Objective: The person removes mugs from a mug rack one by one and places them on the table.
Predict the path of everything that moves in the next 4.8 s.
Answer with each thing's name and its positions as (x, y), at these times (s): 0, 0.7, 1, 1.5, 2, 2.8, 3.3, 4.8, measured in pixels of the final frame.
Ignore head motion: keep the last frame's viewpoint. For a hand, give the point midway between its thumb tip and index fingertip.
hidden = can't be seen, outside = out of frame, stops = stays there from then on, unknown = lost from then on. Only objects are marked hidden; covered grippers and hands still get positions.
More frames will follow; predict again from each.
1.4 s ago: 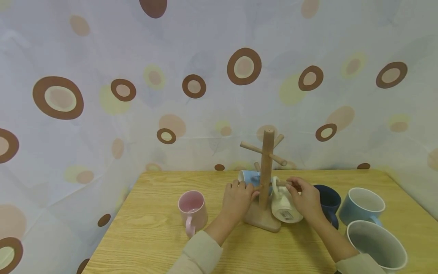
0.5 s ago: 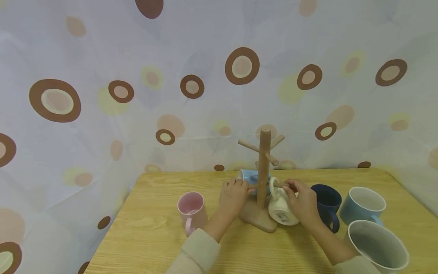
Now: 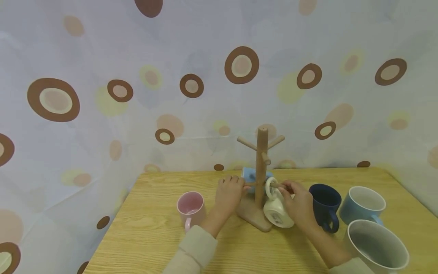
cream mug with round handle: (278, 210) (269, 213) (271, 212) (271, 212) (273, 211) (274, 211) (274, 210) (283, 225)
left hand: (249, 184) (242, 180) (241, 180) (241, 180) (242, 180) (242, 180) (241, 181) (250, 195)
right hand: (283, 185) (274, 188) (275, 189) (289, 201) (291, 208) (279, 201) (279, 202) (290, 217)

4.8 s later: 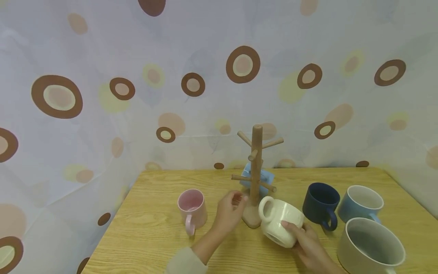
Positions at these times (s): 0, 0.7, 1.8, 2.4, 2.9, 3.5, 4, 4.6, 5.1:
cream mug with round handle: (282, 222) (271, 225) (252, 222) (247, 221) (239, 216) (218, 201) (199, 196) (170, 193) (154, 193)
left hand: (250, 193) (260, 207) (254, 230) (249, 235) (240, 231) (222, 218) (203, 211) (176, 206) (161, 206)
right hand: (288, 215) (279, 217) (261, 214) (265, 208) (273, 185) stops

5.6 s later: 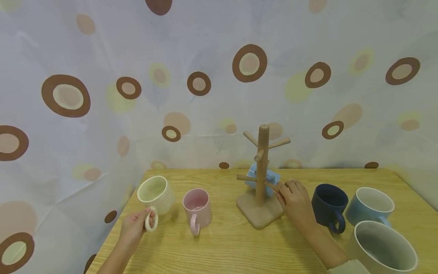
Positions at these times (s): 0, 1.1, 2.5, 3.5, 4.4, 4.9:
cream mug with round handle: (156, 196) (163, 206) stops
left hand: (162, 208) (168, 217) (167, 221) (189, 194) (223, 191) (232, 186)

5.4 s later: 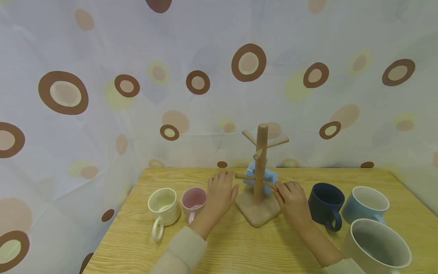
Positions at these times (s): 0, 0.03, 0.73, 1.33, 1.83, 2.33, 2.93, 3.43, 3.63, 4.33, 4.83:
tall light blue mug: (261, 177) (261, 177) (261, 177) (262, 179) (268, 181) (273, 182) (277, 183) (277, 186) stops
left hand: (240, 177) (240, 177) (245, 175) (244, 175) (245, 174) (246, 171) (248, 168) (251, 164) (250, 164) (253, 176) (260, 187)
right hand: (277, 187) (277, 187) (276, 186) (276, 187) (274, 190) (268, 190) (263, 189) (262, 189) (261, 189) (284, 185) (285, 177)

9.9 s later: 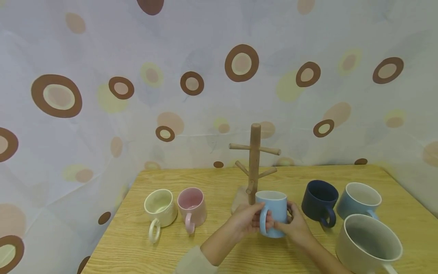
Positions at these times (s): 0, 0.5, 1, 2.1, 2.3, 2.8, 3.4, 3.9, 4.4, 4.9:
tall light blue mug: (272, 214) (265, 217) (254, 222) (224, 221) (222, 222) (219, 222) (218, 224) (220, 225) stops
left hand: (272, 205) (270, 217) (259, 226) (230, 230) (228, 230) (226, 231) (226, 234) (227, 235) stops
right hand: (280, 208) (274, 210) (266, 214) (276, 179) (276, 176) (275, 173) stops

